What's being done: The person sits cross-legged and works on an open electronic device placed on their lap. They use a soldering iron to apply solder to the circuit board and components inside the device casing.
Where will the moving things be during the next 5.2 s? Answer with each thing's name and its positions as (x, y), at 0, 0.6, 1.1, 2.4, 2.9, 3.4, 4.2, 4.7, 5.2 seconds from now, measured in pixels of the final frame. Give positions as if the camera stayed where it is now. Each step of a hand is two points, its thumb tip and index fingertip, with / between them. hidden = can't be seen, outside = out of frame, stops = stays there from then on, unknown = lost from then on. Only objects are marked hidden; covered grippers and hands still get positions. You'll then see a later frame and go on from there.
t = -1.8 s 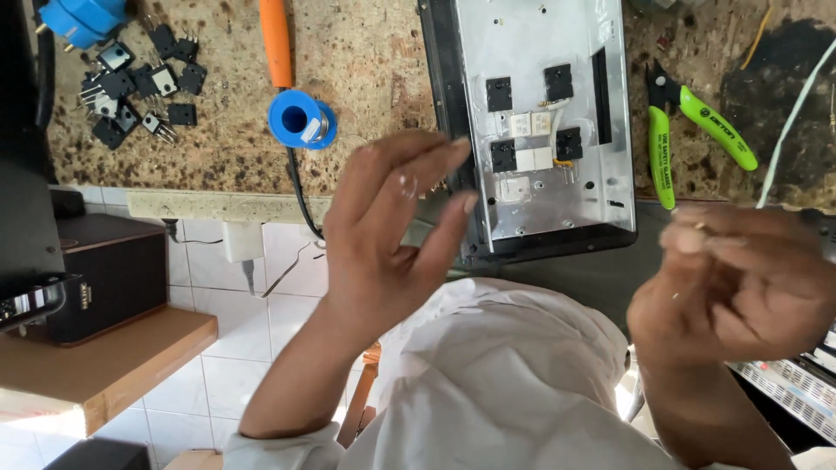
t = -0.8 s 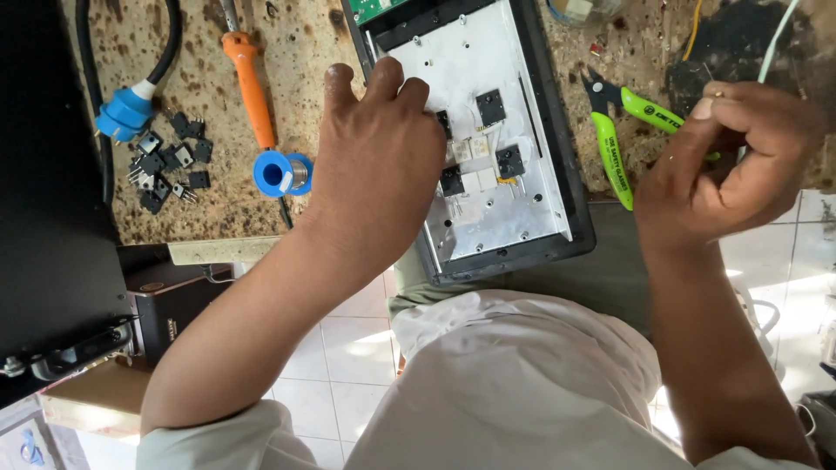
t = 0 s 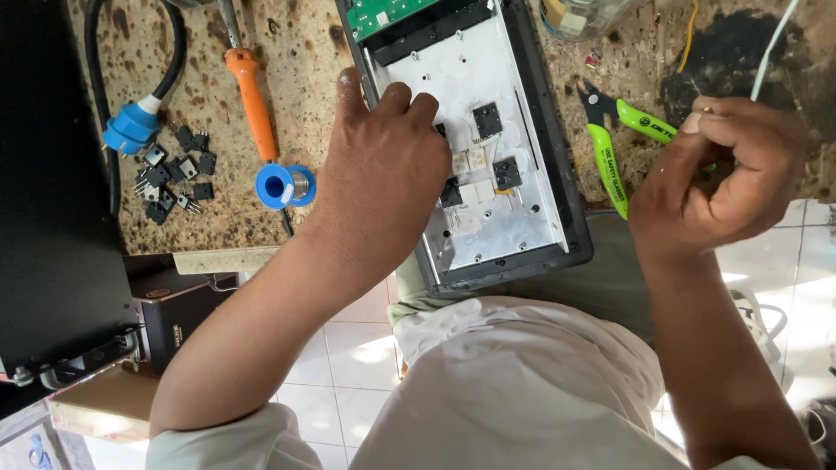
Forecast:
left hand: (384, 161)/(408, 179) (387, 159)/(409, 176) (389, 155)/(409, 175) (406, 156)/(411, 173) (408, 157)/(411, 170) (411, 155)/(408, 174) (411, 159)/(406, 171) (416, 162)/(405, 169) (402, 151)/(406, 172)

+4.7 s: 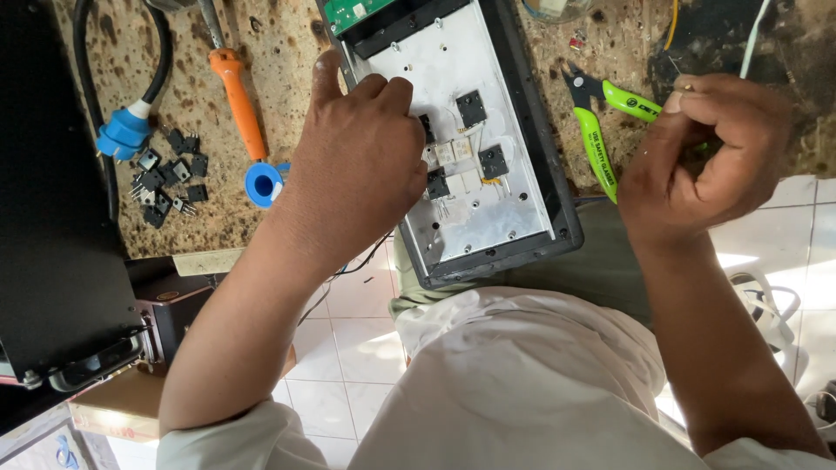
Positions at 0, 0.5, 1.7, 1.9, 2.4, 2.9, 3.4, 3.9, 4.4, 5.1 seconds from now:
small resistor: (687, 87) (685, 86) (687, 101) (691, 102) (462, 138) (411, 147) (417, 152) (431, 147) stops
left hand: (401, 155)/(390, 162) (386, 144)/(391, 165) (289, 172)/(305, 178) (273, 190)/(336, 218) (311, 176)/(339, 170) (350, 166)/(354, 153) (368, 160)/(372, 157) (370, 163)/(372, 179) (372, 161)/(376, 166) (372, 164)/(371, 166)
right hand: (709, 104)/(688, 105) (702, 98)/(688, 98) (711, 108)/(702, 87) (706, 109)/(697, 97) (480, 135)/(472, 129) (421, 130)/(409, 142) (426, 130)/(420, 142) (442, 143)/(439, 138) (440, 153)/(448, 145) (440, 139)/(439, 129)

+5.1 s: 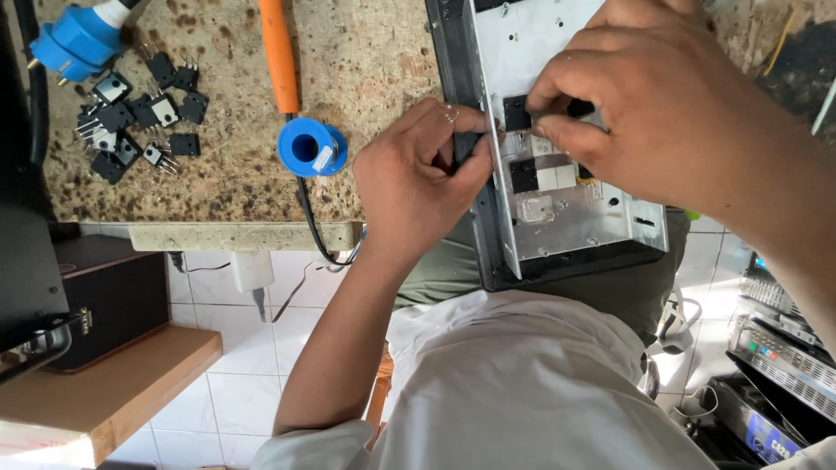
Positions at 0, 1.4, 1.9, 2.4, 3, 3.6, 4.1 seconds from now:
orange soldering iron: (277, 39) (277, 39) (277, 39) outside (481, 343) (748, 321) (743, 311)
left hand: (475, 139)/(483, 141) (379, 180)/(405, 195) outside/(170, 19) (248, 22)/(231, 29) (488, 400)/(451, 373) (447, 277)/(411, 256) (401, 223)/(415, 264)

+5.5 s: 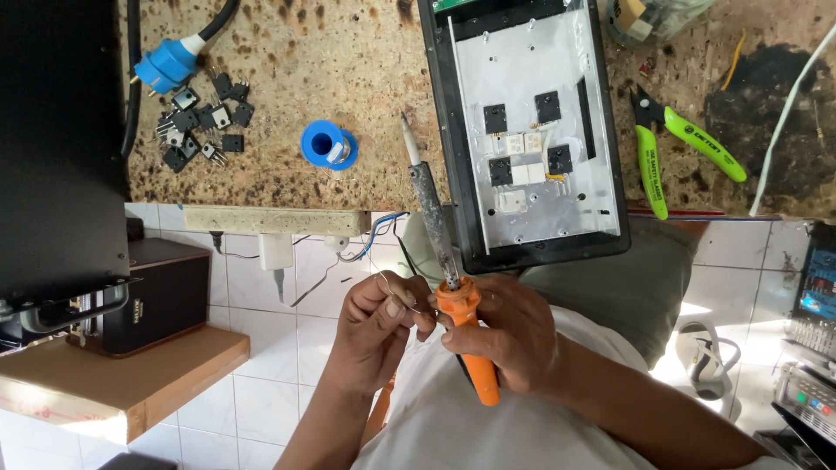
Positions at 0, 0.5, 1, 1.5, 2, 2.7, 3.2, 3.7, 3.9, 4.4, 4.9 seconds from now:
orange soldering iron: (457, 300) (484, 308) (614, 289) (598, 289) (581, 265) (574, 258) (573, 256) (576, 258) (573, 257) (564, 254) (553, 248)
piece of solder wire: (396, 292) (374, 290) (398, 249) (426, 151) (433, 145) (434, 144) (437, 144) (439, 144) (442, 145) (447, 145) (452, 142)
left hand: (398, 304)/(410, 308) (402, 334)/(387, 324) (387, 259)/(385, 257) (422, 161)/(417, 163) (427, 151)/(425, 160) (431, 148)/(430, 159) (430, 146)/(432, 158) (433, 145)/(432, 160) (432, 144)/(434, 158) (436, 143)/(437, 156) (438, 140)/(442, 150)
right hand: (461, 338)/(452, 334) (476, 349)/(477, 346) (594, 328)/(573, 310) (605, 329)/(620, 260) (591, 299)/(583, 294) (588, 297)/(579, 289) (586, 293)/(578, 286) (591, 293)/(582, 288) (583, 291)/(574, 286) (569, 288)/(554, 282) (549, 284)/(543, 282)

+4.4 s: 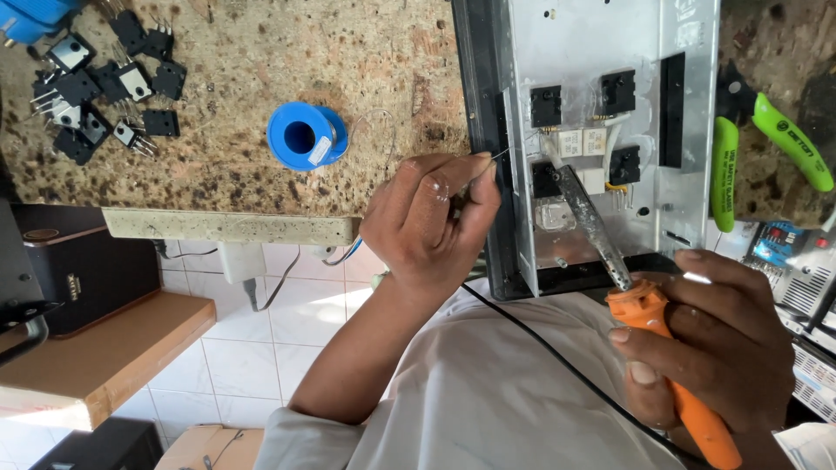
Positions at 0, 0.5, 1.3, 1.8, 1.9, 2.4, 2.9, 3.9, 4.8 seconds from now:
orange soldering iron: (637, 304) (631, 304) (633, 303) (639, 301) (640, 301) (644, 300) (675, 307) (694, 302) (700, 303)
piece of solder wire: (492, 158) (498, 152) (362, 116) (360, 79) (360, 79) (360, 79) (360, 79) (360, 79) hidden
left hand: (476, 154)/(475, 171) (477, 148)/(484, 164) (461, 151)/(424, 200) (497, 126)/(506, 131) (495, 128)/(505, 130) (496, 134)/(501, 133) (493, 132)/(499, 134) (497, 132)/(502, 134) (512, 140)/(512, 134)
right hand: (648, 354)/(620, 335) (633, 360)/(610, 339) (634, 362)/(614, 340) (639, 359)/(617, 336) (640, 360)/(619, 335) (648, 359)/(626, 334) (695, 365)/(658, 342) (713, 365)/(678, 344) (717, 373)/(675, 332)

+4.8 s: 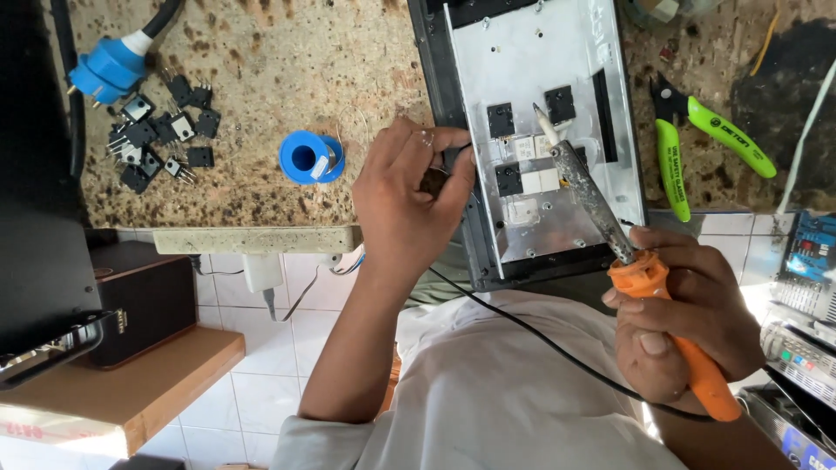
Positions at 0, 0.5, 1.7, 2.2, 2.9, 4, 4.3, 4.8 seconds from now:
left hand: (466, 149)/(465, 144) (464, 145)/(463, 147) (459, 145)/(465, 149) (426, 171)/(452, 157) (415, 192)/(443, 174) (421, 192)/(446, 182) (422, 195)/(446, 183) (419, 196)/(446, 192)
right hand: (655, 334)/(627, 306) (666, 337)/(634, 307) (657, 339)/(629, 304) (666, 336)/(641, 307) (675, 335)/(648, 303) stops

